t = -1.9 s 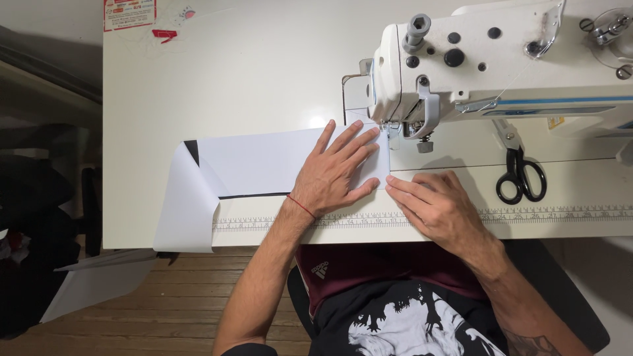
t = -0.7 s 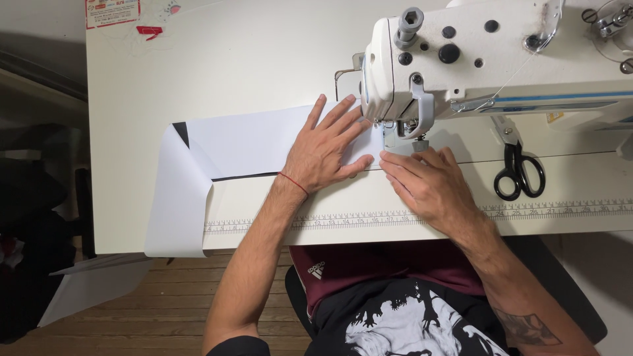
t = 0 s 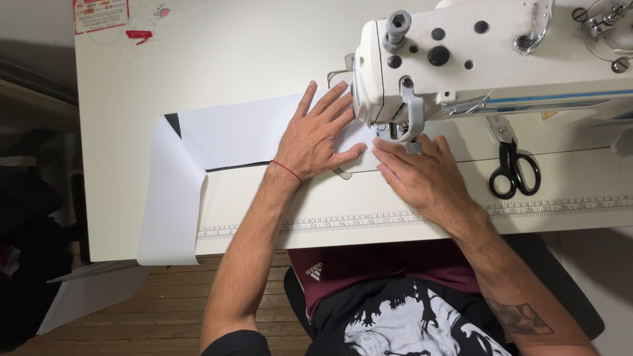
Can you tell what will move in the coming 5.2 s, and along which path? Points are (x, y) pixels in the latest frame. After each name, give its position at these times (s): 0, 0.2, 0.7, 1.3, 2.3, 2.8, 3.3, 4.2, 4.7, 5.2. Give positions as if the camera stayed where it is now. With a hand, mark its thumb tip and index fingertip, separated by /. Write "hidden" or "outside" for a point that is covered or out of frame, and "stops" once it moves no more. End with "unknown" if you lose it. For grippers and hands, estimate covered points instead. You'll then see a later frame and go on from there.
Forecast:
black and white fabric strip: (259, 133) (258, 129) (258, 123) (255, 113) (254, 106) (251, 110) (217, 129) (237, 183) (231, 185) (232, 179)
black-handled scissors: (507, 149) (507, 149) (507, 149) (507, 149) (507, 149) (505, 152) (520, 182) (310, 177) (310, 156) (241, 162)
left hand: (366, 146)/(363, 109) (366, 145)/(365, 105) (367, 136)/(367, 93) (359, 125)/(356, 92) (353, 122)/(353, 91) (351, 122)/(348, 91) (309, 111)/(302, 71) (225, 101)/(225, 106) (205, 90)/(215, 104) (200, 86)/(210, 105)
right hand: (383, 164)/(375, 148) (381, 165)/(375, 147) (379, 162)/(374, 140) (506, 156)/(517, 146) (568, 169)/(601, 147) (514, 187)/(530, 159) (539, 208)/(556, 177) (322, 183)/(304, 207) (319, 170)/(300, 181) (241, 159)/(236, 190)

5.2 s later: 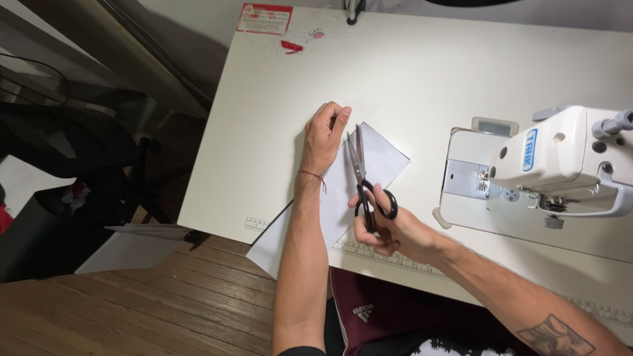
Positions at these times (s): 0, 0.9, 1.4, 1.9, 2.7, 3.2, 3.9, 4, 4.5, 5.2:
black and white fabric strip: (334, 195) (336, 198) (334, 203) (336, 207) (366, 249) (374, 256) (385, 259) (391, 262) (398, 275) (392, 230)
black-handled scissors: (362, 183) (410, 124) (426, 110) (425, 119) stops
left hand: (346, 108)/(342, 125) (366, 134)/(362, 132) (359, 127)/(355, 126) (339, 114)/(340, 116) (248, 256)/(250, 273) (353, 298)/(329, 269) (323, 292)/(340, 278) (360, 289)/(383, 275) (322, 232)/(383, 221) (391, 234)/(425, 217)
right hand: (380, 182)/(347, 207) (392, 150)/(391, 146) (420, 139)/(426, 120) (422, 154)/(418, 137) (371, 271)/(368, 264) (375, 312)/(395, 275) (369, 324)/(381, 263) (382, 325)/(384, 265) (548, 294)/(584, 283) outside

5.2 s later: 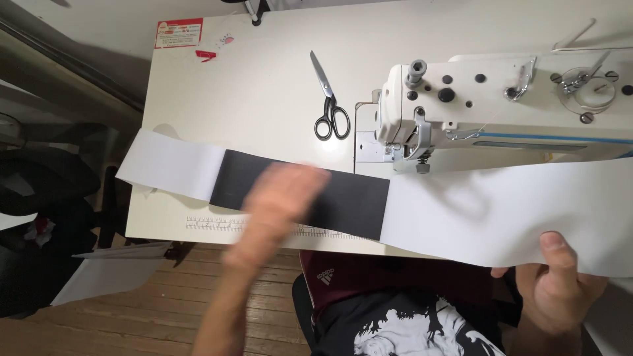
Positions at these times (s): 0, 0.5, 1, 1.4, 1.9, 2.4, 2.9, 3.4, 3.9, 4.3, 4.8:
black and white fabric strip: (302, 195) (306, 195) (305, 188) (305, 185) (302, 183) (299, 173) stops
left hand: (300, 199)/(324, 178) (409, 237)/(417, 196) (394, 206)/(397, 170) (388, 203)/(393, 167) (385, 199)/(389, 162) (381, 189)/(386, 153) (381, 186)/(386, 151) (380, 187)/(386, 151) (382, 188)/(387, 152) (380, 188)/(398, 165) (377, 192)/(401, 174)
right hand: (547, 239)/(567, 195) (534, 240)/outside (402, 208)/(407, 171) (402, 206)/(406, 169) (401, 202)/(403, 168) (399, 191)/(399, 155) (400, 189)/(400, 153) (404, 193)/(406, 163) (403, 193)/(404, 161) (400, 192)/(401, 161) (529, 186)/(545, 174)

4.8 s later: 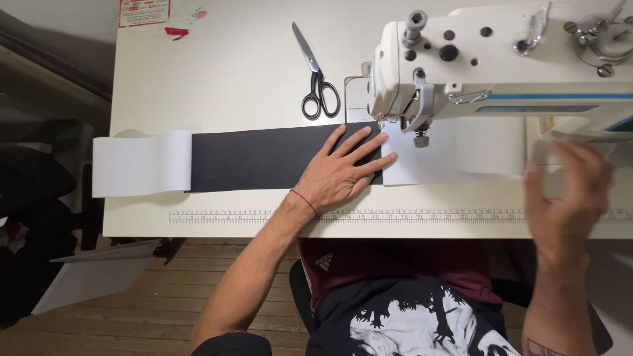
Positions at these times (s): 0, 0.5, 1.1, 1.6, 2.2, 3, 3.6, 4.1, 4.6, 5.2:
black and white fabric strip: (285, 158) (284, 159) (285, 157) (285, 157) (286, 155) (286, 155) (287, 155) (286, 150) (286, 140) (284, 129)
left hand: (371, 175)/(395, 155) (369, 176)/(393, 154) (368, 176)/(392, 154) (369, 174)/(393, 153) (369, 174)/(394, 153) (370, 176)/(395, 154) (373, 167)/(376, 138) (372, 162)/(376, 133) (369, 151)/(373, 124) (370, 140)/(370, 117)
right hand: (531, 160)/(548, 146) (562, 171)/(614, 150) (561, 171)/(614, 151) (557, 174)/(613, 150) (570, 173)/(585, 155) (513, 173)/(530, 159) (390, 164)/(394, 133) (396, 160)/(398, 132) (394, 148)/(400, 133) (398, 132)/(418, 153)

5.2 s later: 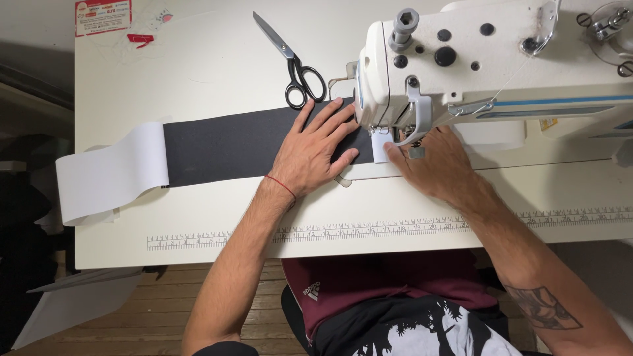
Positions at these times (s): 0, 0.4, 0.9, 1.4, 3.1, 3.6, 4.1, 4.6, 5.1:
black and white fabric strip: (265, 143) (265, 135) (264, 129) (265, 126) (258, 112) (255, 117) (254, 114) (248, 116) (243, 127)
black-handled scissors: (293, 60) (293, 60) (293, 60) (293, 60) (293, 60) (293, 60) (293, 60) (258, 33) (211, 127)
left hand: (358, 150)/(357, 124) (356, 143)/(363, 118) (353, 136)/(367, 115) (366, 135)/(373, 106) (355, 125)/(363, 103) (358, 127)/(367, 94) (324, 82)/(352, 67) (430, 122)/(458, 87) (360, 100)/(363, 60)
right hand: (389, 141)/(411, 160) (392, 136)/(419, 159) (393, 140)/(422, 163) (408, 156)/(426, 167) (573, 186)/(582, 162) (570, 189)/(592, 169) (287, 73)/(280, 71) (308, 48)/(294, 36) (292, 97)/(301, 63)

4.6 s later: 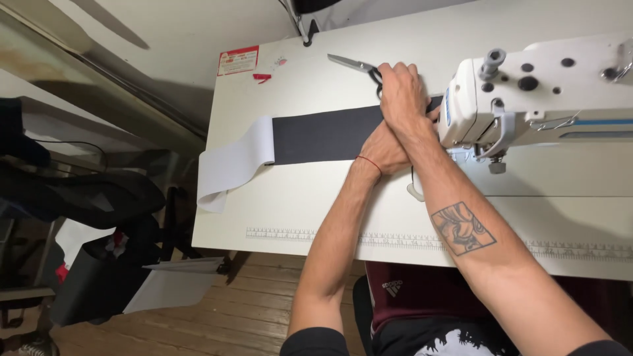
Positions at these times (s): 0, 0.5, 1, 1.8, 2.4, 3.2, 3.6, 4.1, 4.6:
black and white fabric strip: (346, 134) (333, 151) (320, 159) (327, 177) (331, 170) (341, 168) (337, 175) stops
black-handled scissors: (372, 70) (354, 110) (418, 243) (406, 183) (408, 171) (407, 169) (377, 171) (358, 127) (367, 136)
left hand: (512, 145)/(543, 115) (441, 126)/(446, 93) (398, 120)/(398, 97) (398, 133)/(365, 90) (393, 126)/(380, 88) (359, 98)/(362, 97) (348, 93)/(351, 90) (346, 96)/(344, 88) (258, 94)/(247, 87)
right hand: (395, 84)/(383, 75) (380, 123)/(391, 95) (425, 281)/(408, 244) (425, 188)/(390, 205) (425, 179)/(392, 193) (410, 182)/(392, 193) (395, 187)/(371, 206) (367, 127)/(352, 148) (365, 160)/(360, 167)

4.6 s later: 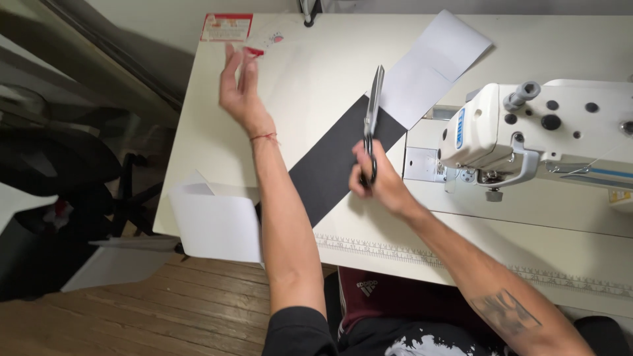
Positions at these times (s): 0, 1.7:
black and white fabric strip: (328, 166) (231, 270)
left hand: (252, 65)/(240, 55) outside
right hand: (361, 156)/(354, 162) (471, 225)/(464, 202)

